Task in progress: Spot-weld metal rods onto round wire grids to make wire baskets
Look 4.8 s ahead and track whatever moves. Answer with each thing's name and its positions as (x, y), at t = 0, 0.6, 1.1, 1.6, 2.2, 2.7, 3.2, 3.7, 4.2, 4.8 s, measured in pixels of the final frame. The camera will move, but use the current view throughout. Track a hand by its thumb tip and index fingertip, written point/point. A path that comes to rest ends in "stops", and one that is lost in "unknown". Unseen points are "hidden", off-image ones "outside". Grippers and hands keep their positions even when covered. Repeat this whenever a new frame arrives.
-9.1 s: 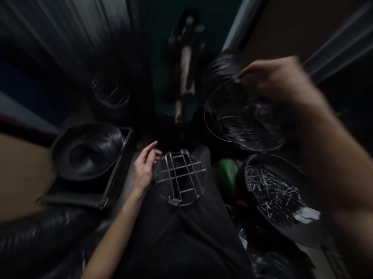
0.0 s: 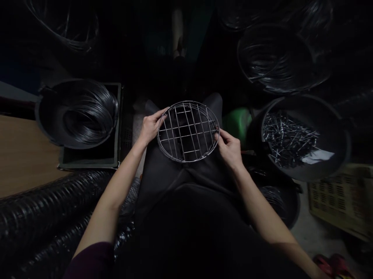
round wire basket frame: (188, 133) (190, 132) (190, 130) (179, 131) (195, 112) (189, 117) (188, 119) (188, 106) (185, 82) (185, 76)
round wire grid: (188, 133) (191, 130) (191, 127) (180, 129) hidden hidden hidden hidden hidden hidden
thin wire ring: (188, 133) (189, 133) (190, 130) (179, 131) hidden hidden hidden hidden hidden hidden
short metal rods: hidden hidden hidden hidden hidden (267, 127) (224, 130) (188, 113) (185, 86) (185, 73)
left hand: (166, 115)/(168, 108) (168, 117)/(171, 110) (168, 116)/(170, 108) (162, 100)/(161, 91) (180, 133)/(179, 87) (181, 133)/(169, 96) (179, 134)/(173, 104) (178, 124)/(182, 94) (172, 99)/(173, 64) (173, 93)/(172, 58)
right hand: (214, 133)/(212, 128) (203, 161)/(214, 136) (195, 158)/(216, 135) (275, 128)/(272, 125) (274, 119)/(276, 117) (265, 127)/(266, 125) (220, 132)/(220, 130) (188, 122)/(182, 113) (189, 94)/(180, 90) (188, 84)/(182, 78)

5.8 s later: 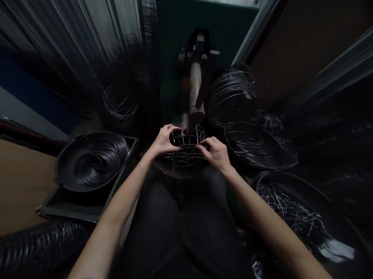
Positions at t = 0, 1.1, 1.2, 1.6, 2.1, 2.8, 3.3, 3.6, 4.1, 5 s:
round wire basket frame: (186, 146) (180, 146) (180, 149) (186, 153) (188, 152) (186, 150) (185, 142) (186, 141) (177, 130) (178, 131)
short metal rods: (198, 142) (216, 193) (216, 179) (188, 158) (189, 151) (194, 148) hidden hidden hidden hidden
left hand: (180, 149)/(180, 130) (170, 153)/(156, 129) (172, 159)/(160, 132) (180, 164)/(182, 146) (183, 159)/(183, 142) (183, 154)/(182, 136) (182, 142)/(180, 126) (183, 138)/(177, 118) (163, 155)/(150, 140) (171, 150)/(161, 124)
right hand: (196, 143)/(199, 146) (217, 194)/(213, 191) (214, 186)/(212, 175) (187, 159)/(186, 157) (191, 159)/(187, 153) (195, 151)/(193, 148) (194, 137)/(198, 137) (205, 139)/(206, 136) (262, 192)/(263, 190) (274, 190)/(273, 186)

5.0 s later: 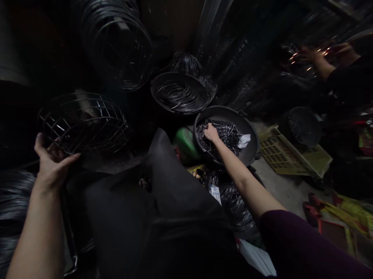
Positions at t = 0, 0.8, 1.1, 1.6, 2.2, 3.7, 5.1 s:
round wire basket frame: (85, 126) (96, 145) (103, 154) (114, 153) (108, 142) (98, 131) (108, 143)
short metal rods: hidden (168, 142) (133, 157) (108, 161) (97, 145) (138, 148) (97, 147)
left hand: (82, 158)/(42, 131) (75, 171)/(13, 156) (95, 178)/(41, 157) (103, 175)/(85, 154) (96, 162)/(77, 141) (74, 158)/(40, 143) (99, 160)/(79, 142)
right hand: (207, 129)/(206, 126) (170, 145)/(170, 144) (134, 167)/(133, 156) (115, 166)/(107, 163) (103, 151)/(101, 149) (137, 142)/(143, 154) (104, 153)/(103, 150)

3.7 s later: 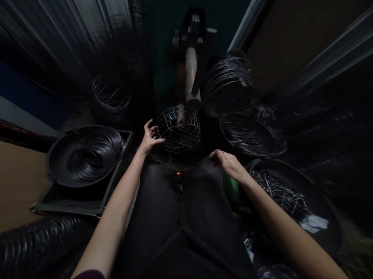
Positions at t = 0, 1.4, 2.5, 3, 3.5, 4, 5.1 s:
round wire basket frame: (178, 129) (185, 141) (182, 136) (181, 130) (180, 124) (180, 124) (182, 138)
short metal rods: (212, 156) (185, 140) (192, 130) hidden hidden hidden hidden
left hand: (165, 139)/(151, 122) (180, 149)/(179, 132) (181, 137)/(175, 116) (179, 130)/(172, 107) (152, 143)/(145, 139) (158, 145)/(150, 139) (164, 148)/(151, 122)
right hand: (216, 151)/(210, 162) (189, 146)/(185, 143) (191, 133)/(192, 133) (199, 130)/(201, 128) (250, 176)/(250, 178) (263, 178)/(261, 176) (253, 176)/(257, 180)

